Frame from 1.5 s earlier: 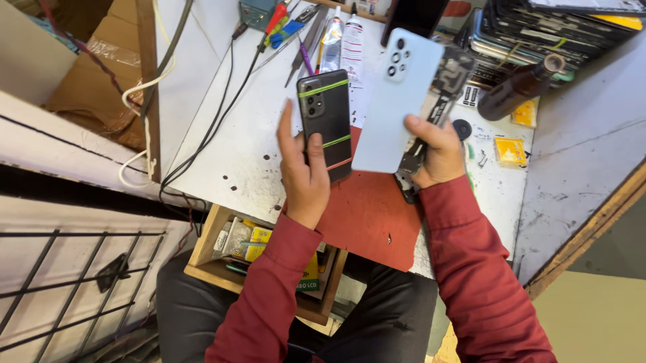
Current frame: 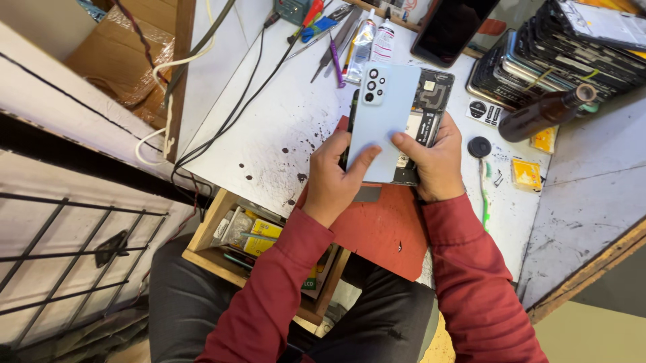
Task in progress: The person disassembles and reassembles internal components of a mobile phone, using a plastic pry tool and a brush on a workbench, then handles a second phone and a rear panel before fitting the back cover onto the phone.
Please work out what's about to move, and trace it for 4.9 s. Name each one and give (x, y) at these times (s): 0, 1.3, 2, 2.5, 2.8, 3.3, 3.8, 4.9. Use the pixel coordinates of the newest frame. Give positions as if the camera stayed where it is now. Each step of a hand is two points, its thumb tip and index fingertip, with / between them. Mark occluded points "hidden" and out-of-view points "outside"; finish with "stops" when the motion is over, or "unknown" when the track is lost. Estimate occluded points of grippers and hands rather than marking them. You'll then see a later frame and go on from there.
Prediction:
dark grey phone with rubber bands: (352, 126) (391, 133) (338, 112) (333, 115) (319, 110) (309, 112) (310, 113) (320, 114)
light blue phone back cover: (384, 123) (482, 88) (423, 100) (376, 123) (358, 119) (347, 111) (347, 110) (359, 116)
opened phone with exposed battery: (424, 125) (475, 118) (457, 112) (416, 122) (414, 122) (431, 115) (429, 115) (425, 117)
left hand: (375, 147)/(363, 145) (375, 163)/(373, 129) (333, 130)/(305, 94) (350, 136)/(343, 132) (344, 132)/(341, 137) (330, 125)/(332, 138) (331, 124)/(332, 140) (345, 131)/(336, 141)
right hand: (398, 131)/(410, 106) (486, 106)/(470, 113) (434, 112)/(443, 91) (387, 132)/(402, 105) (404, 117)/(405, 104) (436, 106)/(433, 98) (433, 105)/(430, 97) (424, 107)/(423, 97)

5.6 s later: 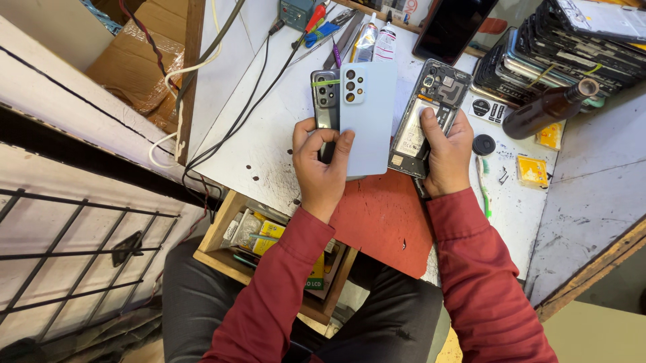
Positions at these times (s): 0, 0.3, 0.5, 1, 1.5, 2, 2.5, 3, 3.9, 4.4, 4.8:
dark grey phone with rubber bands: (327, 117) (327, 118) (327, 118) (327, 118) (328, 118) (338, 118) (354, 120) (357, 119) (357, 129) (354, 127) (351, 126)
light blue phone back cover: (365, 119) (366, 119) (365, 118) (365, 118) (366, 119) (377, 122) (390, 132) (402, 123) (416, 121) (405, 129) (402, 131)
opened phone with exposed battery: (428, 119) (428, 119) (428, 118) (428, 118) (428, 119) (428, 119) (429, 119) (443, 114) (458, 109) (447, 114) (443, 116)
left hand: (352, 133)/(342, 143) (352, 133)/(343, 143) (351, 133)/(343, 142) (352, 133)/(343, 143) (353, 133)/(344, 143) (359, 136)/(348, 144) (373, 144)/(358, 146) (354, 139)/(359, 132) (342, 140)/(322, 109) (340, 139)/(322, 104) (338, 137)/(326, 114)
right hand: (427, 110)/(427, 100) (426, 109)/(426, 101) (427, 110)/(426, 101) (426, 110)/(426, 99) (426, 110)/(425, 101) (425, 112)/(425, 101) (404, 124)/(416, 102) (415, 120)/(424, 101) (434, 116)/(439, 96) (421, 122)/(426, 101) (418, 124)/(422, 99)

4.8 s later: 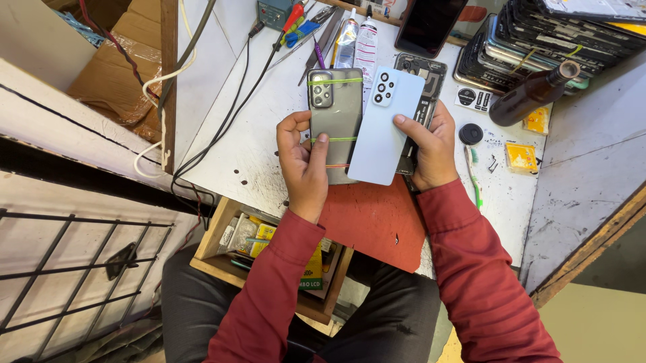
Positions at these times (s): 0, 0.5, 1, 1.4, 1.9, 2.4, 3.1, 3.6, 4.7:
dark grey phone with rubber bands: (335, 125) (336, 123) (339, 124) (339, 125) (337, 123) (334, 125) (336, 124) (325, 112) (317, 113)
light blue phone back cover: (386, 126) (375, 137) (378, 138) (378, 139) (384, 125) (498, 135) (452, 135) (360, 153) (354, 157)
opened phone with exposed battery: (425, 109) (413, 117) (416, 116) (415, 119) (424, 109) (459, 120) (439, 120) (392, 128) (386, 133)
left hand: (323, 137)/(309, 114) (327, 136)/(322, 123) (336, 142)/(313, 111) (336, 142)/(313, 111) (332, 140)/(330, 122) (321, 135)/(318, 116) (324, 134)/(327, 123) (330, 131)/(337, 124) (326, 131)/(331, 129)
right hand: (401, 118)/(403, 93) (388, 127)/(390, 101) (388, 131)/(393, 97) (388, 132)/(392, 99) (394, 121)/(398, 97) (466, 109)/(426, 99) (468, 115)/(418, 104) (369, 139)/(381, 108) (363, 145)/(374, 111)

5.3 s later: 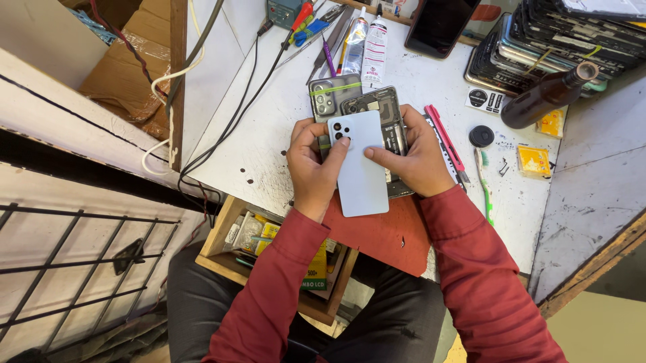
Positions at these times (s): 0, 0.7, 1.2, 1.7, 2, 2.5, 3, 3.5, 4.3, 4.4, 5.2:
dark grey phone with rubber bands: (325, 113) (326, 115) (329, 120) (321, 100) (317, 92) (320, 90) (323, 90) (321, 88) (319, 109) (321, 111) (322, 129)
light blue phone back cover: (358, 163) (364, 157) (367, 149) (355, 145) (346, 143) (345, 143) (347, 144) (345, 141) (352, 143) (354, 142) (358, 150)
opened phone with exposed battery: (392, 138) (397, 132) (404, 128) (398, 130) (404, 129) (402, 131) (401, 133) (399, 130) (392, 138) stops
left hand: (343, 138)/(338, 135) (343, 147)/(339, 127) (347, 142)/(342, 128) (335, 136)/(338, 140) (319, 132)/(331, 142) (320, 130)/(333, 144) (324, 131)/(334, 143) (322, 128)/(331, 143) (330, 130)/(334, 147) (329, 129)/(336, 140) (326, 132)/(326, 125)
right hand: (367, 152)/(375, 118) (373, 142)/(387, 111) (379, 134)/(395, 103) (385, 127)/(397, 107) (402, 113)/(407, 105) (401, 115)/(405, 107) (398, 119)/(403, 109) (431, 105)/(403, 106) (370, 144)/(385, 114) (371, 143)/(386, 114) (375, 147)/(383, 116)

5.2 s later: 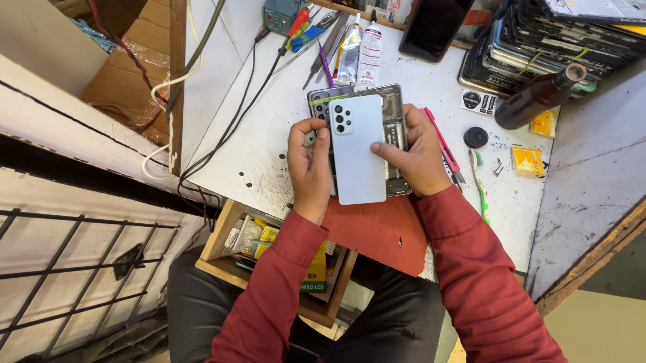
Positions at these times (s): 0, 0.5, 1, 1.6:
dark grey phone with rubber bands: (322, 129) (341, 142) (332, 153) (329, 157)
light blue phone back cover: (357, 149) (386, 124) (367, 141) (363, 145)
opened phone with exposed battery: (392, 137) (423, 121) (402, 133) (399, 136)
left hand: (325, 132)/(325, 125) (326, 138)/(318, 118) stops
right hand: (374, 146)/(382, 115) (403, 127)/(410, 99) (384, 136)/(392, 111) (380, 141)/(387, 115)

